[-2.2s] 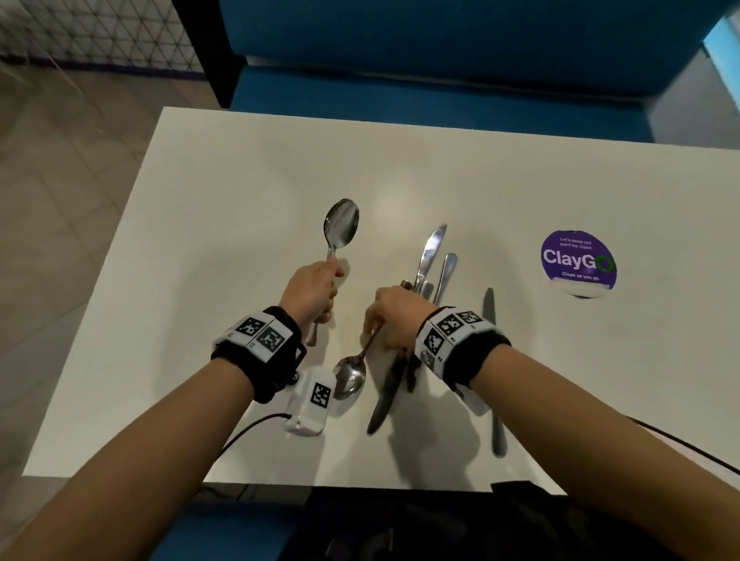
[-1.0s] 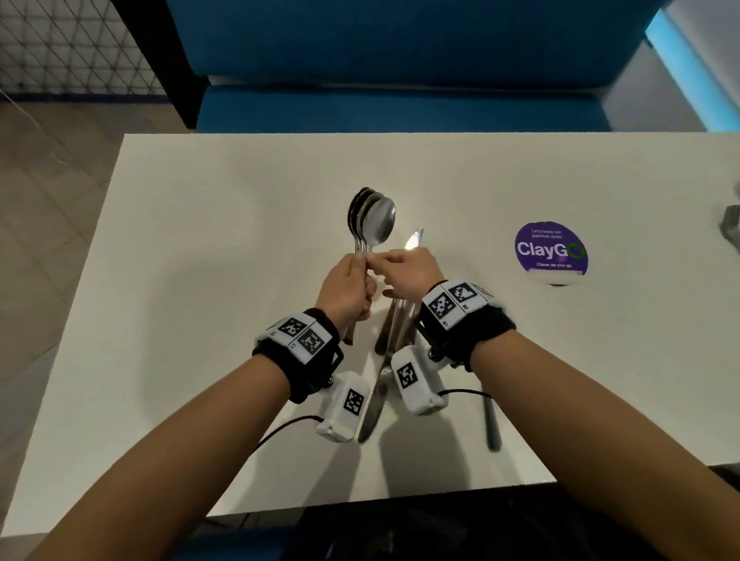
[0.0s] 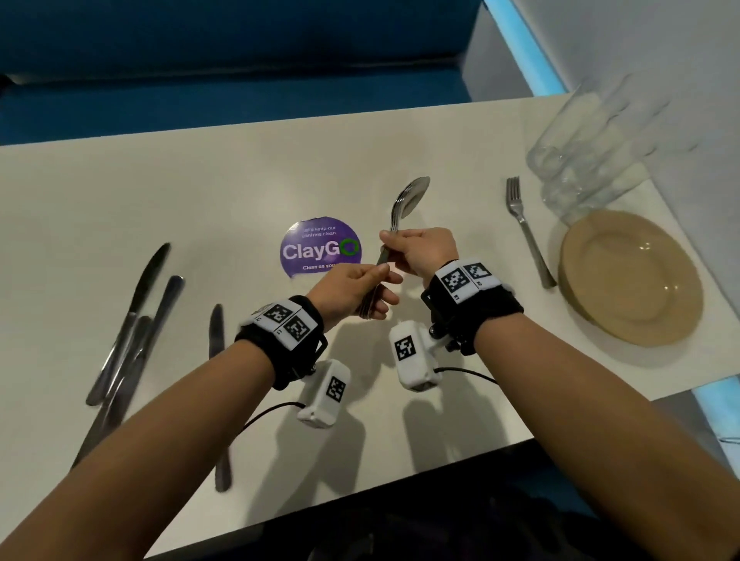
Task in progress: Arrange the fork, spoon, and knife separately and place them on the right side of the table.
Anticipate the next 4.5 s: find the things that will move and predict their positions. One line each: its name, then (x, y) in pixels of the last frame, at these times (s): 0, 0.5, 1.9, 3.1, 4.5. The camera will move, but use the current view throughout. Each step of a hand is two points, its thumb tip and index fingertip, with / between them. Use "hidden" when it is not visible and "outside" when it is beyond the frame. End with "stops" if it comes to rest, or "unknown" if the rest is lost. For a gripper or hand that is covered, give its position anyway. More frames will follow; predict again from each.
bunch of metal spoons: (390, 237) (488, 235) (529, 217) (451, 265) (451, 265)
metal spoon: (390, 237) (477, 240) (508, 226) hidden hidden
metal table knife: (220, 393) (220, 393) (220, 393) (217, 391) (224, 288)
metal table knife: (147, 341) (147, 341) (147, 341) (169, 329) (82, 305)
left hand: (385, 263)/(399, 281) (442, 249)/(444, 248) (491, 229)/(492, 222) (160, 311)/(160, 309) (80, 315)/(108, 282)
right hand: (376, 234)/(382, 245) (469, 243)/(473, 246) (507, 228)/(509, 221) (216, 403)/(231, 392) (218, 297)/(217, 313)

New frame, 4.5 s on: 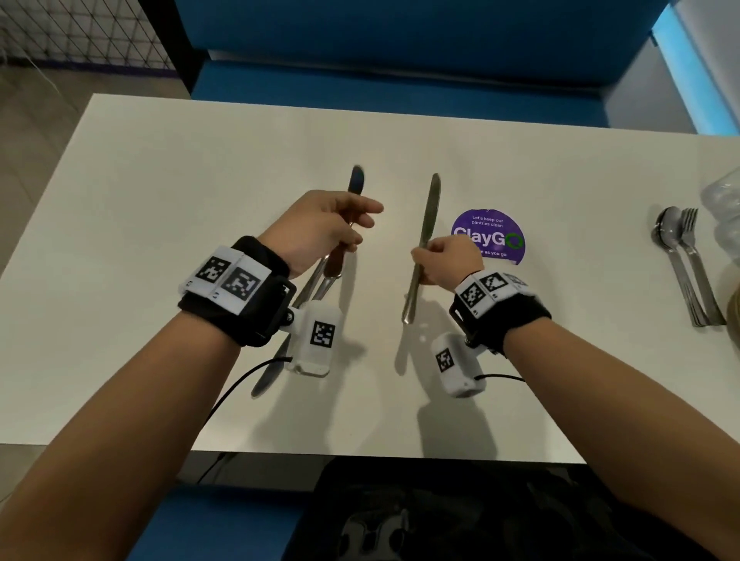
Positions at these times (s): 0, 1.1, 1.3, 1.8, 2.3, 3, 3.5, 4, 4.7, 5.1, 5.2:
metal table knife: (422, 249) (257, 224) (254, 216) (225, 208) (265, 223) (248, 225) (268, 232) hidden hidden hidden hidden
metal table knife: (345, 231) (259, 228) (257, 220) (227, 210) (262, 227) (244, 227) (266, 234) (401, 203) (595, 246) (615, 259) (613, 257)
metal table knife: (291, 326) (304, 334) (305, 336) (319, 279) (276, 224) (255, 232) (274, 238) (407, 211) (608, 253) (625, 266) (626, 267)
metal table knife: (327, 258) (327, 258) (327, 258) (327, 258) (327, 258) (323, 259) (319, 230) (417, 214) (624, 254) (645, 267) (646, 267)
left hand: (347, 238)/(377, 217) (266, 235)/(262, 249) (265, 226)/(261, 241) (233, 214)/(235, 233) (267, 231)/(278, 242) (256, 229)/(258, 244) (275, 235)/(280, 240) (404, 209)/(410, 213) (603, 253)/(598, 270) (639, 273)/(625, 291) (642, 274)/(625, 290)
right hand: (415, 255)/(414, 267) (323, 297)/(316, 285) (324, 296)/(315, 285) (357, 282)/(352, 274) (264, 254)/(274, 253) (305, 271)/(327, 269) (314, 240)/(310, 251) (401, 237)/(396, 238) (595, 271)/(593, 267) (634, 276)/(626, 278) (634, 275)/(628, 278)

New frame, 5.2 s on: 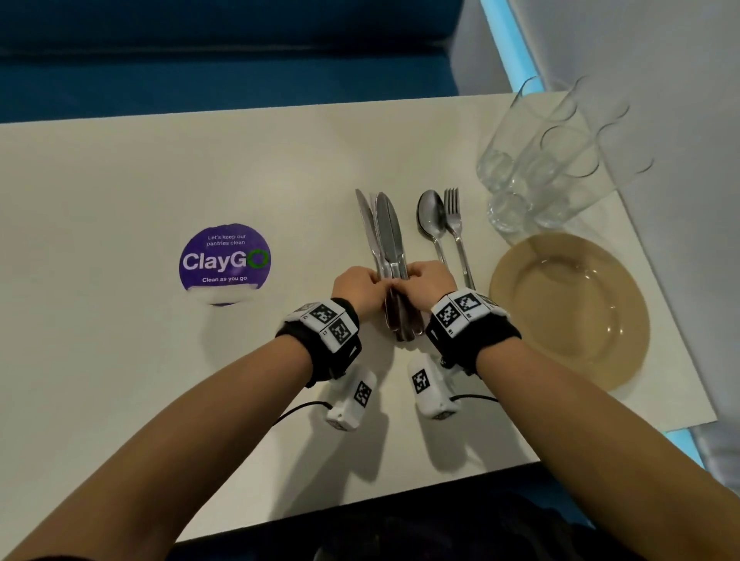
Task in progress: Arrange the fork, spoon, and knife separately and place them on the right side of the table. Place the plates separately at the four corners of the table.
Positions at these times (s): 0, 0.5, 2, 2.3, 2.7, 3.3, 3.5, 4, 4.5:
tan plate: hidden hidden hidden hidden (548, 306) (327, 294) (259, 350) (245, 377) (245, 377)
tan plate: (569, 310) (569, 310) (569, 310) (557, 308) (547, 293) (385, 262) (354, 267) (206, 292) (0, 306)
left hand: (394, 275)/(386, 294) (396, 284)/(389, 287) (410, 275)/(387, 254) (504, 273)/(478, 232) (485, 265)/(485, 278) (262, 266)/(246, 274) (190, 312)/(177, 310) (46, 299)/(77, 324) outside
right hand: (389, 277)/(391, 279) (402, 275)/(415, 267) (423, 258)/(432, 245) (556, 277)/(603, 247) (603, 326)/(619, 323) (429, 274)/(461, 275) (390, 266)/(421, 258) (233, 278)/(267, 267) outside/(16, 296)

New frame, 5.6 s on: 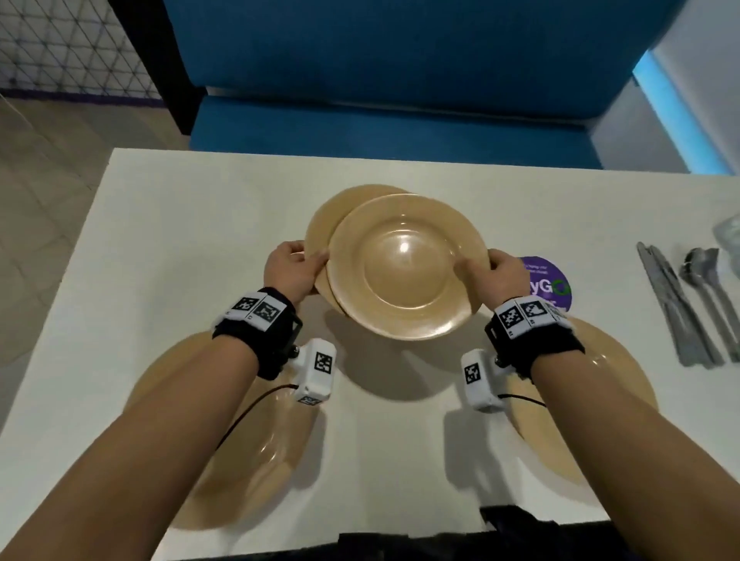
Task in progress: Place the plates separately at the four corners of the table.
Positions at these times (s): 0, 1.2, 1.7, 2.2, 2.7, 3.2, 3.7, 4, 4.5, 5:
tan plate: (220, 428) (220, 428) (220, 428) (220, 428) (220, 428) (202, 441) (196, 440) (199, 434) stops
tan plate: (372, 251) (259, 215) (232, 209) stops
tan plate: (407, 266) (507, 207) stops
left hand: (325, 250)/(309, 249) (199, 234)/(188, 223) (178, 232)/(159, 208) (173, 224)/(157, 209) (165, 356)/(152, 317) (131, 395)/(138, 371) (120, 399)/(128, 372) (120, 373)/(124, 360) (164, 251)/(133, 231) (173, 236)/(160, 211)
right hand: (461, 260)/(466, 266) (315, 242)/(323, 227) (284, 235)/(303, 204) (289, 233)/(323, 213) (275, 352)/(281, 324) (265, 391)/(263, 364) (256, 395)/(256, 366) (248, 378)/(259, 356) (275, 257)/(299, 242) (282, 238)/(307, 212)

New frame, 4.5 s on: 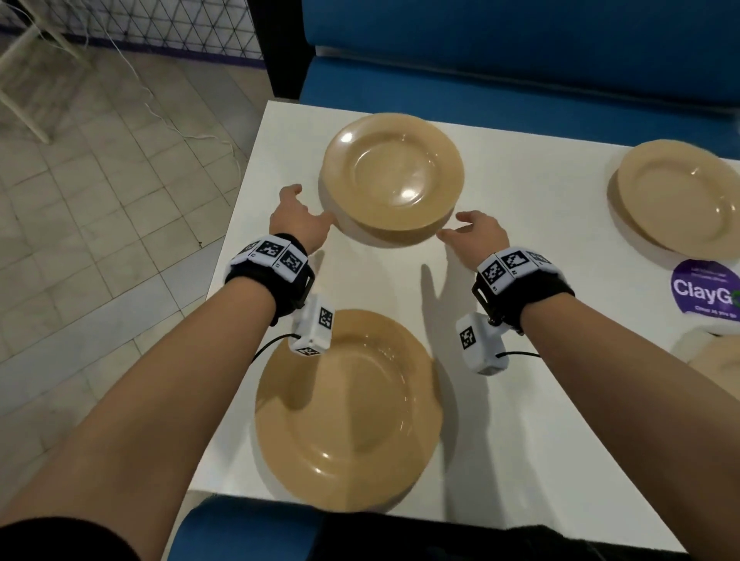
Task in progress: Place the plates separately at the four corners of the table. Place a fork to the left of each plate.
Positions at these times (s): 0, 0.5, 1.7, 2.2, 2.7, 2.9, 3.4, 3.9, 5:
tan plate: (719, 376) (719, 376) (719, 376) (731, 434) outside stops
tan plate: (393, 172) (388, 171) (371, 166) stops
tan plate: (684, 199) (684, 199) (684, 199) (684, 199) (684, 199) (684, 199) (686, 201) (702, 203) (708, 204)
left hand: (332, 210)/(299, 187) (329, 196)/(314, 169) (719, 332)/(664, 289) (697, 385)/(695, 360) (692, 363)/(682, 343) (688, 302)/(667, 282) (634, 227)/(600, 195) (651, 229)/(623, 192) outside
right hand: (440, 229)/(457, 215) (436, 209)/(459, 185) outside outside outside outside outside outside outside

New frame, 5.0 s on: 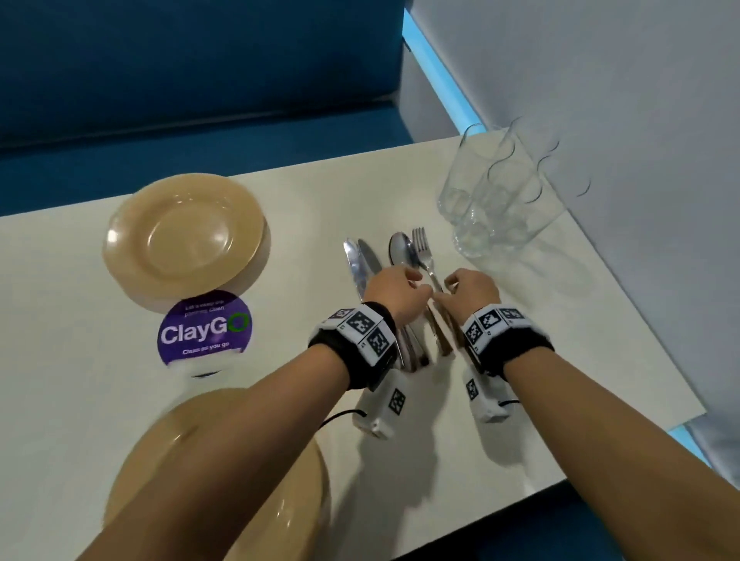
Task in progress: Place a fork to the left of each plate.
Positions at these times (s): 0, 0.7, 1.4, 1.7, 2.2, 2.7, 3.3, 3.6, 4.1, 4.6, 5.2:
bunch of metal forks: (438, 288) (381, 278) (101, 389) (108, 412) (127, 427) (122, 434) (119, 438) (118, 441) (96, 450) outside outside
metal fork: hidden hidden (26, 468) (56, 559) outside outside outside outside outside stops
left hand: (428, 285)/(421, 275) (382, 274)/(394, 281) (35, 440)/(49, 448) (74, 523)/(50, 554) (99, 548)/outside (104, 553)/(91, 539) (104, 560)/(93, 540) (103, 560)/(94, 537) (86, 545)/(81, 525) outside outside
right hand: (435, 293)/(447, 282) (383, 286)/(386, 288) (82, 405)/(75, 405) (76, 437)/(93, 418) (93, 454)/(114, 427) (90, 460)/(109, 435) (87, 465)/(103, 442) (84, 471)/(102, 443) (67, 479)/(76, 461) outside outside

